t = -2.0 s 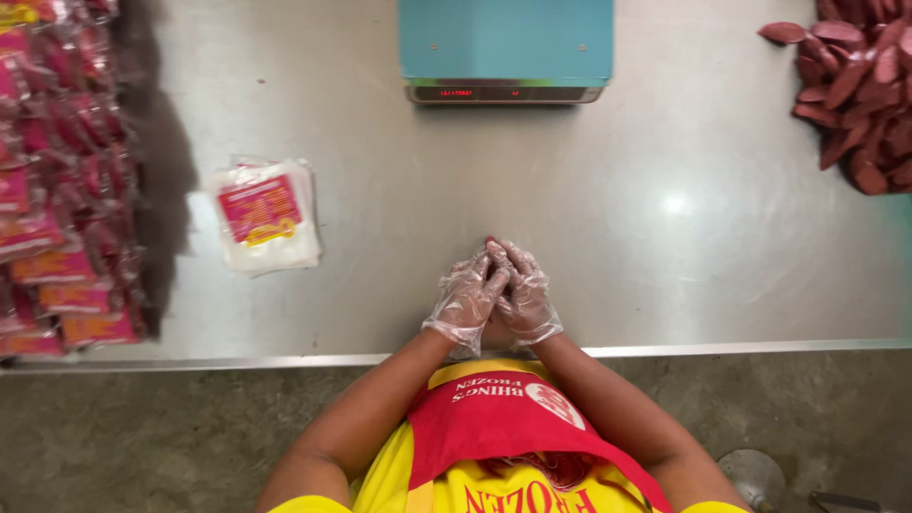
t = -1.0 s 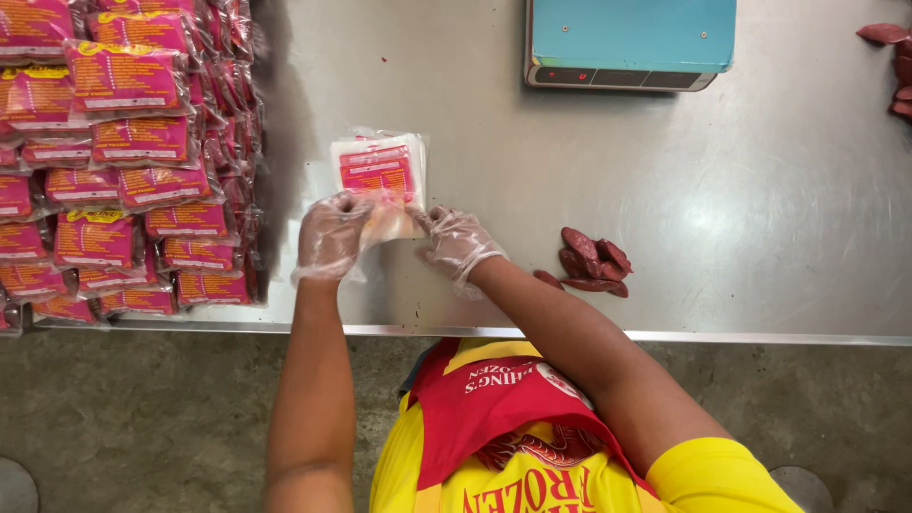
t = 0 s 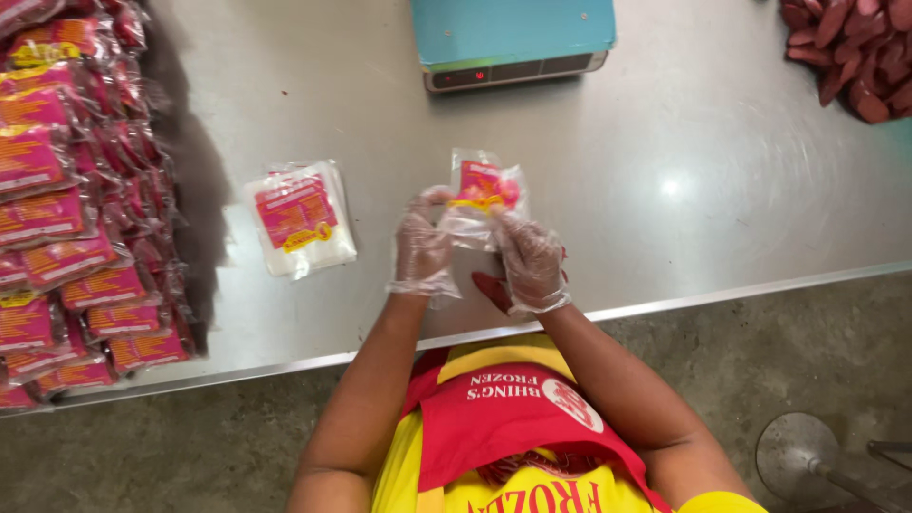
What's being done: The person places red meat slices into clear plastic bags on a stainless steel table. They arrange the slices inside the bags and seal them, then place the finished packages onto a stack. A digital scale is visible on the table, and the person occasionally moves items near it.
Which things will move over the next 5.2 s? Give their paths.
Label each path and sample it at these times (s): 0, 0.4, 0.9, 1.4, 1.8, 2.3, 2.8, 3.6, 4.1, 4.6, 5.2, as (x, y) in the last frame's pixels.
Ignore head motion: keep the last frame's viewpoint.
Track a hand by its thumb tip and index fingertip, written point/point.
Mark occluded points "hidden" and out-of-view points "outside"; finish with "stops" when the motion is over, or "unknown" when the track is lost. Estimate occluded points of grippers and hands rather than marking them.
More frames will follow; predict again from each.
clear plastic bag with pink label: (482, 200) (564, 195) (627, 235) (632, 235) (621, 228) (630, 226) (621, 224) (626, 229) (636, 231) (617, 225) (612, 223)
red meat slice: (492, 289) (492, 289) (486, 306) (591, 295) hidden hidden hidden hidden hidden hidden hidden
red meat slice: (508, 235) (508, 235) (508, 235) (508, 235) (508, 235) (508, 235) (508, 235) (508, 235) (489, 241) (586, 280) hidden
left hand: (454, 216)/(452, 198) (542, 257)/(546, 223) (475, 312)/(465, 289) (573, 314)/(570, 304) (567, 268)/(554, 267) (573, 244)/(571, 240) (567, 239)/(564, 236) (579, 244)/(573, 239) (456, 248)/(467, 232) (562, 290)/(541, 276) (570, 247)/(566, 243)
right hand: (507, 234)/(500, 203) (577, 221)/(566, 208) (595, 248)/(588, 237) (596, 252)/(599, 239) (586, 263)/(580, 241) (589, 258)/(584, 240) (591, 260)/(586, 240) (606, 257)/(597, 228) (596, 252)/(610, 219) (581, 246)/(590, 207) (594, 257)/(593, 234)

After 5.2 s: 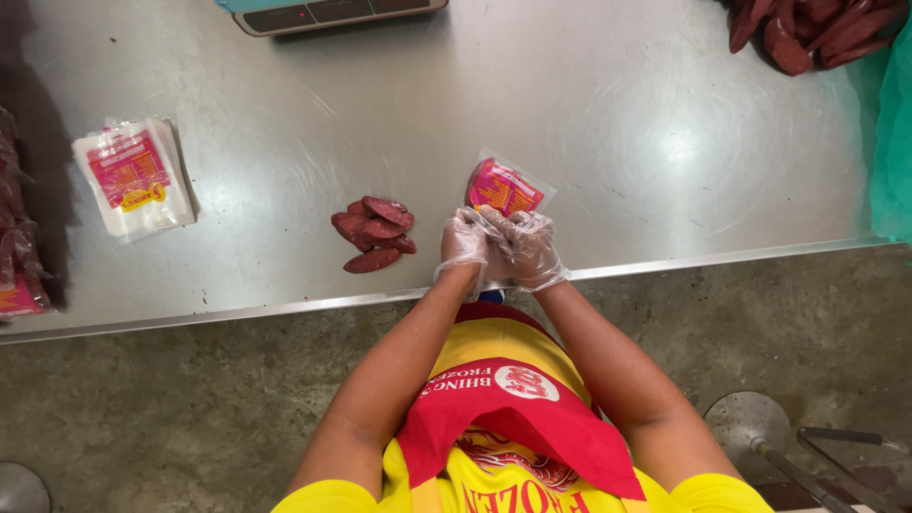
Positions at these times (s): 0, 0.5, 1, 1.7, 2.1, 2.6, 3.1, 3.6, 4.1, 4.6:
clear plastic bag with pink label: (504, 195) (505, 203) (509, 201) (525, 200) (523, 224) (517, 234) (503, 220) (497, 226) (516, 216) (515, 211)
red meat slice: (382, 228) (375, 229) (485, 249) hidden hidden hidden hidden hidden hidden hidden
red meat slice: hidden hidden (366, 232) (366, 232) (373, 240) (388, 233) (481, 274) (482, 263) hidden hidden
left hand: (486, 220)/(483, 216) (388, 247)/(388, 229) (473, 261)/(473, 253) (516, 229)/(517, 236) (376, 248)/(388, 225) (395, 250)/(404, 231) (466, 289)/(466, 272) (472, 282)/(469, 267) (482, 256)/(481, 248) (499, 251)/(496, 240)
right hand: (489, 233)/(482, 208) (493, 228)/(497, 192) (515, 233)/(509, 194) (519, 255)/(504, 218) (534, 270)/(529, 237) (532, 231)/(524, 229) (531, 240)/(514, 230) (504, 204)/(486, 200) (468, 249)/(453, 228) (485, 232)/(469, 209)

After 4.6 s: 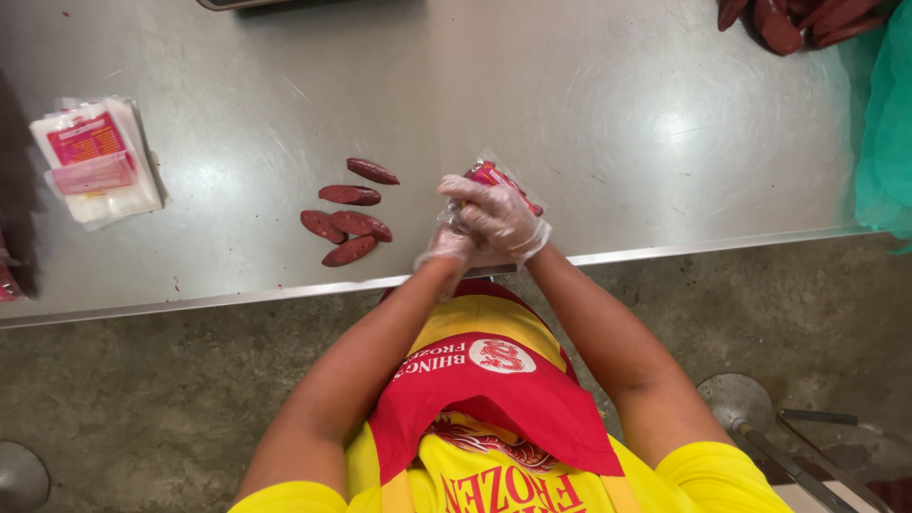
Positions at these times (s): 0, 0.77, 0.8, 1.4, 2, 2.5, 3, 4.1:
clear plastic bag with pink label: (497, 188) (480, 182) (483, 185) (482, 202) (483, 207) (485, 203) (483, 197) (488, 191)
red meat slice: (349, 252) (322, 241) (325, 242) (384, 247) (369, 251) (395, 259) hidden hidden
red meat slice: (372, 171) (372, 171) (372, 171) (372, 171) (372, 171) (372, 171) (372, 171) (436, 253)
left hand: (482, 230)/(481, 218) (356, 258)/(345, 234) (358, 261)/(345, 238) (404, 269)/(410, 247) (392, 271)/(410, 245) (409, 281)/(422, 275) (461, 233)/(470, 233) (422, 249)/(412, 253)
right hand: (463, 210)/(447, 186) (457, 229)/(460, 190) (463, 229)/(466, 191) (460, 236)/(467, 215) (421, 244)/(416, 231) (476, 239)/(475, 210) (459, 240)/(459, 215) (460, 224)/(456, 198)

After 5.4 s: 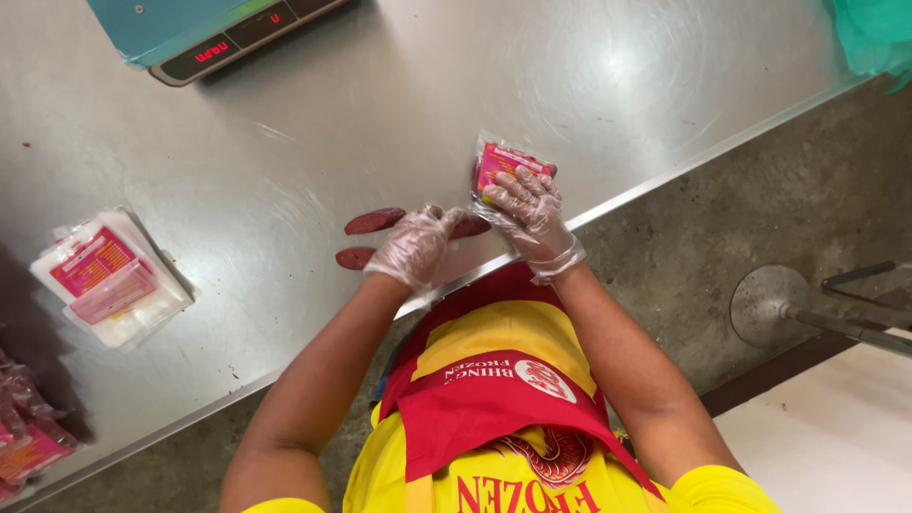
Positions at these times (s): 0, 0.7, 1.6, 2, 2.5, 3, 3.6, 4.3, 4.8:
clear plastic bag with pink label: (510, 177) (509, 184) (528, 194) (525, 193) (520, 195) (525, 188) (523, 190) (514, 197) (510, 197)
red meat slice: (375, 221) (375, 221) (395, 226) (491, 255) hidden hidden hidden hidden hidden
red meat slice: (358, 258) (358, 258) (358, 258) (358, 258) (358, 258) (358, 258) (391, 259) (498, 251) hidden
left hand: (451, 245)/(459, 212) (506, 223)/(516, 225) (393, 255)/(412, 219) (481, 262)/(489, 254) (522, 219)/(526, 226) (480, 262)/(489, 232) (413, 265)/(399, 261) (488, 265)/(497, 253) (483, 222)/(479, 225)
right hand: (498, 217)/(490, 193) (514, 235)/(511, 211) (535, 235)/(540, 197) (525, 237)/(523, 215) (521, 243)/(517, 222) (529, 227)/(523, 213) (516, 231)/(520, 205) (507, 241)/(503, 219) (504, 241)/(498, 219)

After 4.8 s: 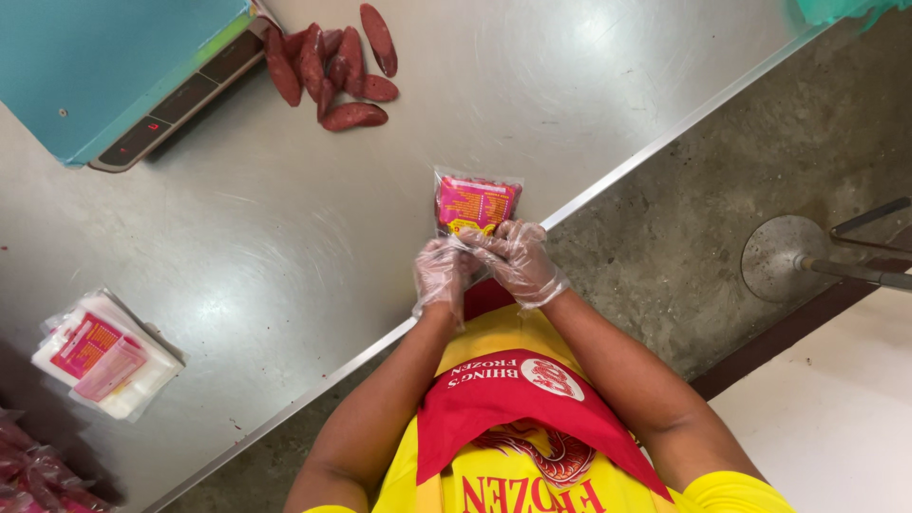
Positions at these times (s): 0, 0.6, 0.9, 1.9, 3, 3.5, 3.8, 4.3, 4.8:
clear plastic bag with pink label: (476, 207) (479, 191) (478, 194) (456, 206) (434, 258) (422, 243) (415, 227) (386, 198) (427, 256)
left hand: (456, 235)/(452, 238) (464, 226)/(455, 195) (448, 220)/(453, 186) (470, 190)/(469, 193) (386, 209)/(420, 224) (393, 214)/(404, 209) (375, 192)/(379, 189) (380, 223)/(379, 213) (406, 243)/(413, 259)
right hand: (475, 253)/(464, 232) (499, 230)/(491, 186) (506, 216)/(491, 188) (516, 171)/(514, 154) (471, 256)/(434, 231) (429, 198)/(424, 201) (433, 184)/(412, 189) (416, 198)/(418, 196) (443, 233)/(451, 236)

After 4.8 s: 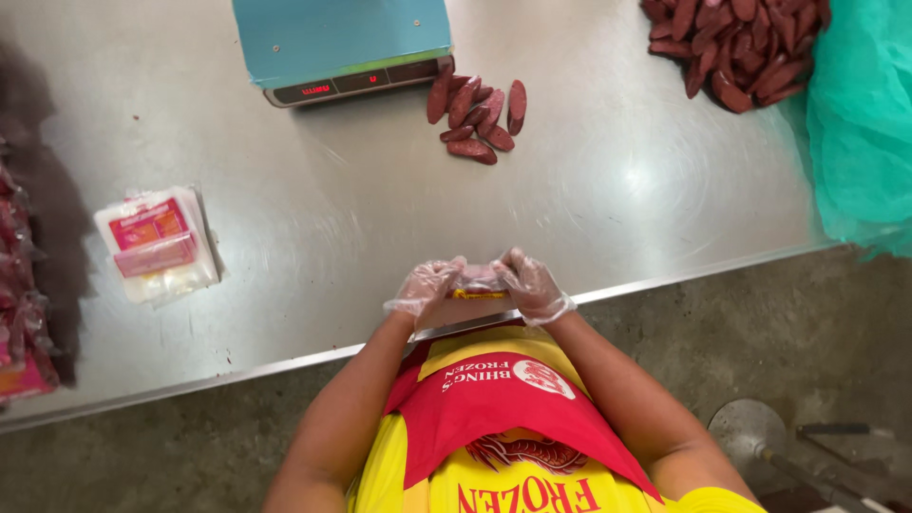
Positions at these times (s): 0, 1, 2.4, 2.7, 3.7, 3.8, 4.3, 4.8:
clear plastic bag with pink label: (479, 281) (486, 275) outside outside hidden hidden hidden hidden
bunch of red meat slices: (476, 114) (476, 114) (476, 114) (476, 114) (569, 122) (570, 118) (489, 188) (448, 251)
left hand: (471, 260)/(466, 278) (473, 263)/(471, 256) outside outside (569, 126)/(563, 88) (570, 124)/(561, 91) (485, 199)/(490, 175) (312, 267)/(306, 261)
right hand: (499, 268)/(504, 274) (479, 291)/(474, 262) (374, 283)/(381, 283) (370, 288)/(377, 288) (593, 124)/(617, 108) (578, 111)/(599, 91) (482, 191)/(489, 158) (436, 222)/(440, 211)

